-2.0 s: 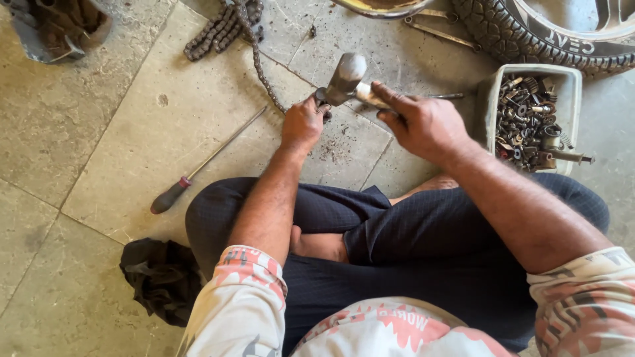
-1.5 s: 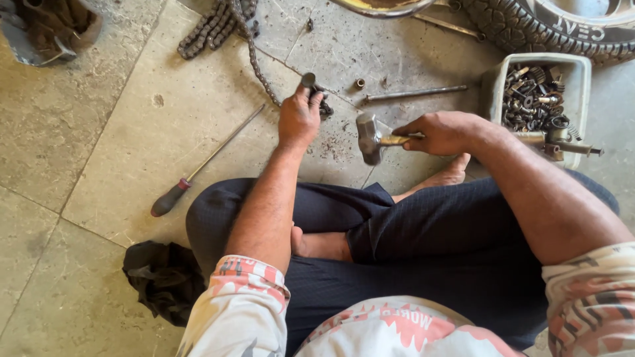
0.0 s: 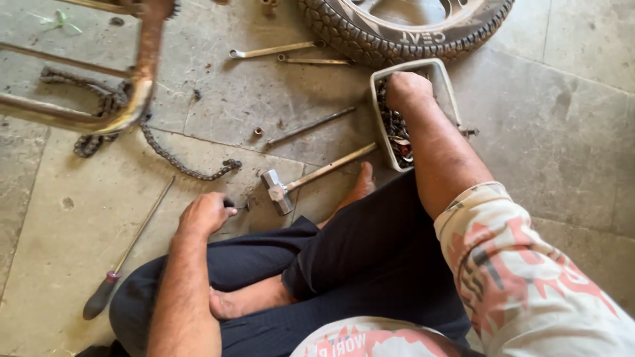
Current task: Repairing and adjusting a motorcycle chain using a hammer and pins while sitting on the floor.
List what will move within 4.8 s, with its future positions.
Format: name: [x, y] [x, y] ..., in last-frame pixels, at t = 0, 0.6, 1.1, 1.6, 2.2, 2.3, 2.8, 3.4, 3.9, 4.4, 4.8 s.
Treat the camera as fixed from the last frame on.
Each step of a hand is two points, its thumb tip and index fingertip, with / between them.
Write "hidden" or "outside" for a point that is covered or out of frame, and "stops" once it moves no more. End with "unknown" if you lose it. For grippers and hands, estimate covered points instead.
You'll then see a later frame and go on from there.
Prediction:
small sledge hammer: [313, 176] [313, 176] [313, 176] [313, 176] [313, 176] [313, 176] [313, 176] [311, 180] [330, 179] stops
motorcycle drive chain: [145, 129] [151, 130] [148, 138] [153, 138] [146, 143] [147, 143] [151, 142] [149, 140] [149, 139] [151, 142] [156, 151]
long metal pin with looped end: hidden [319, 111] [225, 160] [226, 162] [231, 156] [232, 157] [244, 153] [240, 150] [237, 151] [213, 141] [214, 146]
thin steel nail: [238, 207] [233, 236] stops
left hand: [236, 212]/[227, 206] [227, 175]/[214, 157] [230, 173]/[226, 157] [215, 163]/[228, 164] [237, 164]/[234, 154] [239, 163]/[235, 159] [228, 159]/[239, 148] [230, 158]/[236, 147] [233, 157]/[236, 153] [210, 158]/[202, 147] [227, 172]/[227, 163]
right hand: [393, 98]/[396, 95] [350, 60]/[353, 57] [232, 150]/[234, 142] [229, 158]/[233, 150] [233, 152]/[239, 144] [229, 153]/[233, 145] [289, 178]/[288, 156] [319, 187]/[313, 178] [252, 169]/[250, 152] [247, 178]/[245, 164] [247, 174]/[253, 169]

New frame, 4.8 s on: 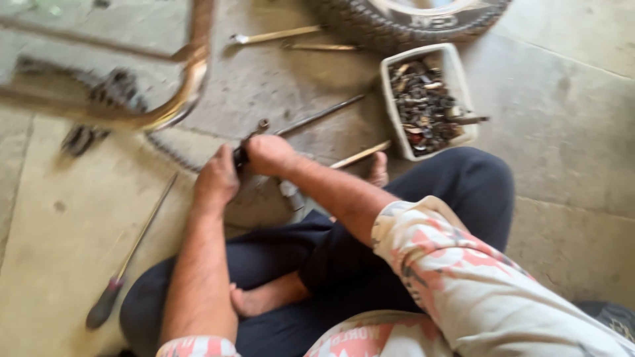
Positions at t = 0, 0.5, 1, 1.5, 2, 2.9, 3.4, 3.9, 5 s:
motorcycle drive chain: [154, 141] [156, 139] [144, 132] [179, 102] [178, 110] [152, 115] [187, 120] [180, 118] [202, 98]
long metal pin with looped end: [215, 134] [216, 140] [223, 134] [247, 108] [245, 114] [225, 123] [257, 121] [253, 118] [238, 102]
left hand: [228, 161]/[228, 152] [236, 161]/[223, 159] [233, 154]/[218, 150] [258, 131]/[243, 121] [258, 137]/[245, 135] [240, 148]/[225, 145] [266, 144]/[252, 137] [265, 146]/[251, 139] [263, 139]/[247, 120]
right hand: [249, 163]/[254, 158] [244, 166]/[249, 158] [410, 89]/[411, 89] [392, 103]/[395, 94] [434, 87]/[438, 75] [437, 96]/[443, 93] [421, 77]/[421, 72] [286, 146]/[293, 141] unknown

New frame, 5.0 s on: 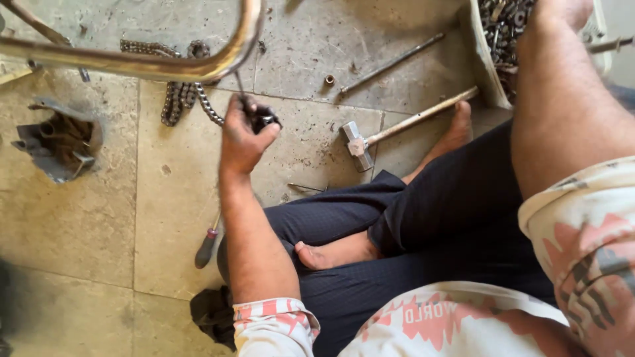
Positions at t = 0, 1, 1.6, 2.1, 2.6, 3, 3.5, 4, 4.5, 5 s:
motorcycle drive chain: [201, 95] [232, 39] [212, 83] [200, 93] [205, 93] [207, 96] [197, 85] [194, 88] stops
long metal pin with looped end: [241, 89] [261, 69] [283, 80] [299, 84] [298, 85] [297, 89] [295, 84] [287, 91] stops
left hand: [276, 125]/[255, 108] [293, 116]/[276, 91] [298, 108]/[283, 100] [286, 95]/[288, 101] [282, 102]/[280, 90] [281, 106]/[281, 94] [302, 106]/[284, 92] [302, 106]/[283, 84] [299, 103]/[287, 83] [291, 97]/[288, 92]

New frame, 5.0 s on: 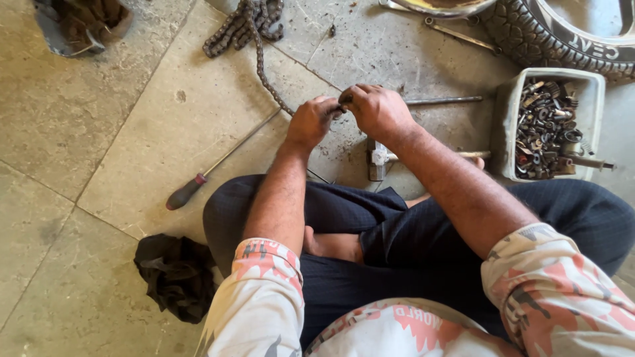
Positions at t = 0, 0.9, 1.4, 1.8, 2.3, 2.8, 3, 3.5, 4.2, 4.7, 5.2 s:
small sledge hammer: [395, 157] [401, 156] [403, 100] [394, 107] [408, 97] [406, 100] [400, 110] [403, 106] [410, 93] [403, 95] [400, 99]
motorcycle drive chain: [260, 61] [249, 67] [246, 68] [249, 66] [252, 62] [254, 64] [252, 61] [254, 60] [257, 60] stops
long metal pin with looped end: [341, 104] [334, 108] stops
left hand: [341, 111]/[341, 105] [327, 114]/[332, 108] [323, 113]/[330, 107] [324, 112]/[332, 102] stops
right hand: [348, 105]/[346, 99] [403, 166]/[410, 160] [404, 118]/[408, 79] [392, 124]/[389, 89] [404, 115]/[406, 78] [403, 119]/[406, 77] [395, 123]/[391, 88] [396, 123]/[393, 84] [406, 116]/[410, 76] [400, 117]/[401, 78] [399, 120]/[400, 85]

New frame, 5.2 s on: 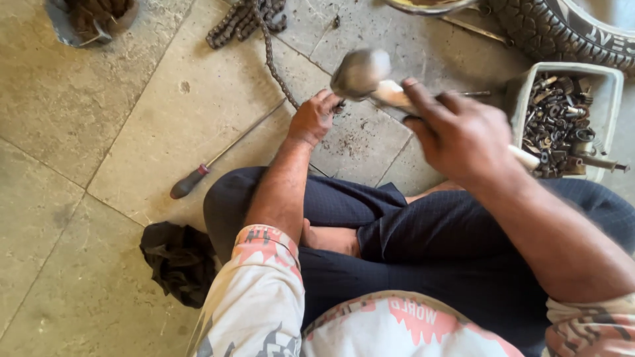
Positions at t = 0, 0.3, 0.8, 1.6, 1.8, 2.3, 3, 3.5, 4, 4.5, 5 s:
small sledge hammer: [409, 101] [415, 97] [423, 94] [412, 104] [401, 109] [401, 117] [439, 114] [441, 129] [446, 140] [448, 146] [450, 149]
long metal pin with looped end: [338, 104] [339, 104] [341, 103] hidden hidden hidden [325, 99] [331, 105] [318, 92] stops
left hand: [331, 106]/[339, 101] [330, 108]/[339, 99] [330, 106]/[341, 99] [329, 109]/[337, 101] [328, 108]/[336, 101] [328, 110]/[337, 98] [338, 114]/[340, 106] [340, 113]/[344, 97] [327, 93]/[327, 85] [319, 88]/[322, 86] [316, 89]/[315, 84]
right hand: [407, 122]/[409, 85] [413, 118]/[418, 73] [418, 116]/[424, 71] [408, 126]/[409, 85] [401, 130]/[398, 89] [401, 131]/[396, 92] [432, 125]/[431, 96] [432, 137]/[430, 119] [434, 146]/[430, 137] [435, 160]/[435, 145] [438, 162]/[447, 154]

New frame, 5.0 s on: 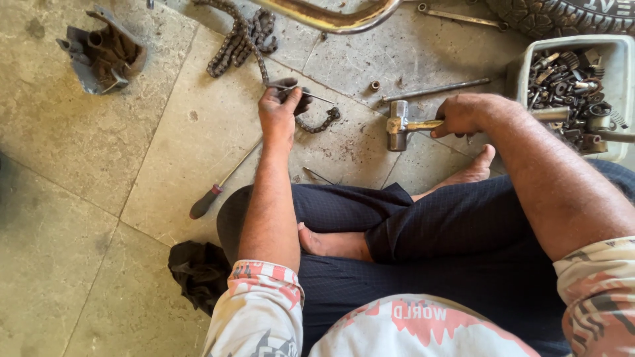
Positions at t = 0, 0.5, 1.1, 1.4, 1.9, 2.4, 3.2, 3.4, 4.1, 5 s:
small sledge hammer: [444, 123] [433, 136] [400, 133] [402, 114] stops
motorcycle drive chain: [261, 61] [261, 61] [261, 61] [261, 61] [261, 61] [261, 61] [261, 61] [261, 61] [261, 61] [240, 59]
long metal pin with looped end: [301, 93] [291, 98] [324, 113] [327, 117] hidden hidden hidden hidden hidden hidden
left hand: [298, 87]/[297, 81] [296, 100]/[299, 94] [322, 114]/[319, 102] [326, 119]/[326, 113] [291, 122]/[288, 108] [281, 114]/[274, 107] [275, 116]/[267, 106] [274, 117]/[267, 106] [290, 114]/[272, 97] [304, 97]/[305, 97]
right hand: [433, 138]/[442, 130] [420, 155]/[430, 143] [394, 140]/[390, 137] [371, 129]/[351, 108] [518, 62]/[512, 53] [559, 84]/[561, 80] [511, 102]/[514, 95] [518, 102]/[523, 94] [543, 68]/[545, 66] [317, 73]/[309, 61]

